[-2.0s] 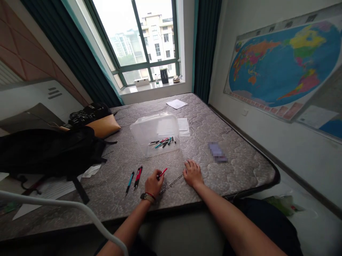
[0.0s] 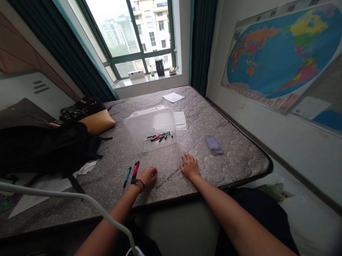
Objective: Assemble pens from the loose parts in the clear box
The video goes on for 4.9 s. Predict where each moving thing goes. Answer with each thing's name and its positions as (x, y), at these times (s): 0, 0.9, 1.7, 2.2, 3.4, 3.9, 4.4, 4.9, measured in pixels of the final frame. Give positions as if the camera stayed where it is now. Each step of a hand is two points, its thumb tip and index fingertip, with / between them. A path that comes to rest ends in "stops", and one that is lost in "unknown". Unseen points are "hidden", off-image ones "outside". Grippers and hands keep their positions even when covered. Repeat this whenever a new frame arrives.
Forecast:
red pen barrel: (135, 169) (135, 169) (135, 169) (135, 169) (139, 163) (153, 147) hidden hidden
left hand: (154, 176)/(156, 175) (154, 165)/(152, 165) (153, 163)/(152, 164) (149, 135)/(147, 132) (141, 166)/(139, 165) (154, 149)/(154, 149) unknown

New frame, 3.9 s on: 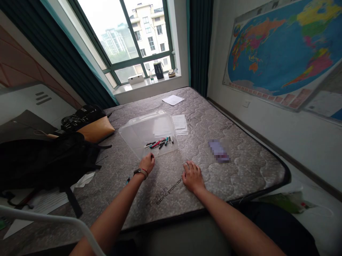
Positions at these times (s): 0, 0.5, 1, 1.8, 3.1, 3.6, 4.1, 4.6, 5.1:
red pen barrel: (152, 156) hidden hidden hidden hidden (172, 186) stops
black pen grip section: hidden hidden (155, 158) (167, 186) hidden hidden hidden hidden hidden
right hand: (185, 173)/(184, 166) (185, 173)/(184, 166) (185, 173)/(184, 165) (174, 179)/(177, 188) (169, 184)/(173, 190) (170, 182)/(173, 189) (170, 182)/(174, 188) stops

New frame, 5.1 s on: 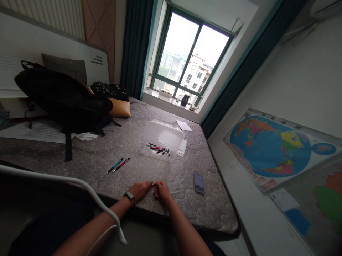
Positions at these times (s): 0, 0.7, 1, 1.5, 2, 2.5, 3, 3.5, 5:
right hand: (156, 179)/(155, 186) (157, 179)/(156, 188) (157, 179)/(156, 188) (158, 179)/(157, 187) (153, 185)/(156, 190) (163, 169)/(159, 175) (159, 177)/(157, 184) unknown

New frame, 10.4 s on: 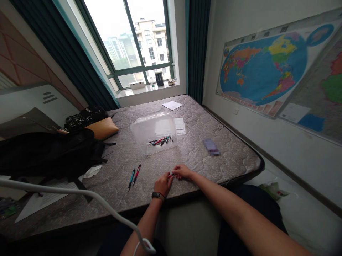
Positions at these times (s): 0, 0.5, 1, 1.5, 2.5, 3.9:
black pen grip section: (170, 176) (172, 173) (173, 170) (174, 169) (174, 172) (172, 173)
right hand: (172, 172)/(174, 173) (173, 172)/(174, 171) (174, 168)/(176, 169) (176, 165)/(177, 166) (174, 168)/(175, 170) (174, 171)/(174, 170)

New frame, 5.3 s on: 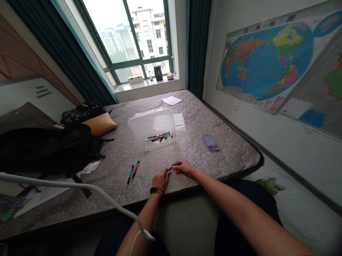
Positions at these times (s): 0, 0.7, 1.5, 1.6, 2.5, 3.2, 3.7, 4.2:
left hand: (169, 172)/(168, 172) (167, 171)/(167, 173) (170, 174)/(170, 174) (170, 174)/(170, 174) (168, 173)/(168, 173) (167, 171)/(168, 171) (170, 177)/(170, 167) (173, 179)/(172, 165)
right hand: (173, 168)/(173, 166) (170, 151)/(171, 148) (169, 172)/(172, 172) (169, 172)/(172, 172) (171, 171)/(172, 171) (172, 157)/(175, 158) unknown

